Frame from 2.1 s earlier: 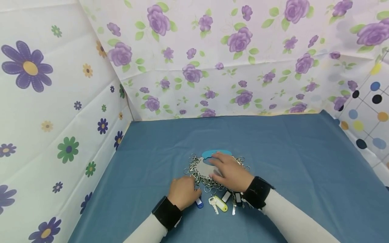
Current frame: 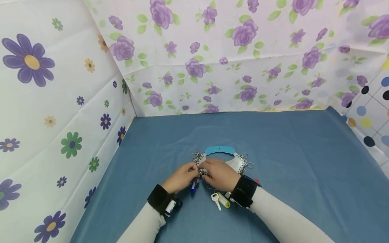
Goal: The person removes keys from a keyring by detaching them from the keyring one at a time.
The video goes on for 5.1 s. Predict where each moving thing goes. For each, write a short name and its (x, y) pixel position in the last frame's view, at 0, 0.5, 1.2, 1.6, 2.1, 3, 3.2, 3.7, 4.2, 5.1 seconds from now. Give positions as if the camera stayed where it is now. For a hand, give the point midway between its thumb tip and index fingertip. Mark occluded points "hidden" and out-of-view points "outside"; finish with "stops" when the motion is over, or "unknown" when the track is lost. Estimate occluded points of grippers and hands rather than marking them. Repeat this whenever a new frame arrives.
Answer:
key with blue tag: (194, 187) (195, 180) (196, 179) stops
left hand: (196, 172) (196, 166) stops

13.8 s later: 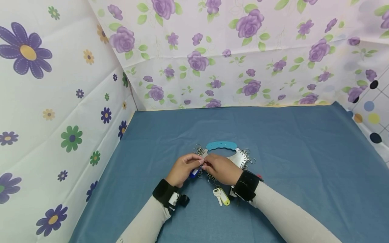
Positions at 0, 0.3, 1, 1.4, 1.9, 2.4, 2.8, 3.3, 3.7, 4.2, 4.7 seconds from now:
key with blue tag: (195, 172) (195, 172) (194, 171) (191, 169) (185, 163) (175, 154) (168, 150) (159, 150) stops
left hand: (201, 159) (201, 159) (200, 158) (196, 156) (189, 150) (177, 141) (168, 138) (158, 138) stops

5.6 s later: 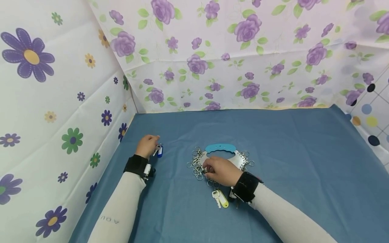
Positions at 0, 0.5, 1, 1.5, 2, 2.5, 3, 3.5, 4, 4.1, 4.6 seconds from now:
key with yellow tag: (220, 198) (220, 198) (220, 198) (220, 198) (220, 198) (222, 203) (208, 205) hidden hidden hidden (207, 187)
left hand: (157, 137) (167, 140) (182, 151) (194, 163) (213, 182) (221, 193) (213, 193) (207, 189) (206, 182) (206, 181) (205, 174)
right hand: (202, 170) (202, 164) (203, 163) (204, 163) (207, 162) (207, 161) (207, 160) (208, 160) (207, 161) (208, 161) (207, 165)

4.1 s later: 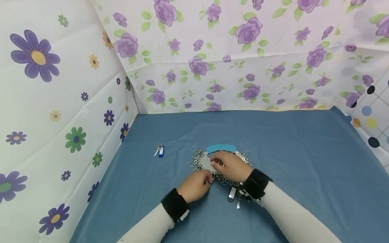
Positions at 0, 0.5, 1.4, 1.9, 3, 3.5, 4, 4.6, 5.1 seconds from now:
key with yellow tag: hidden (208, 187) (204, 179) stops
left hand: (207, 181) (206, 174) (206, 169) (205, 165) stops
right hand: (208, 161) (208, 165) (210, 168) (208, 170) stops

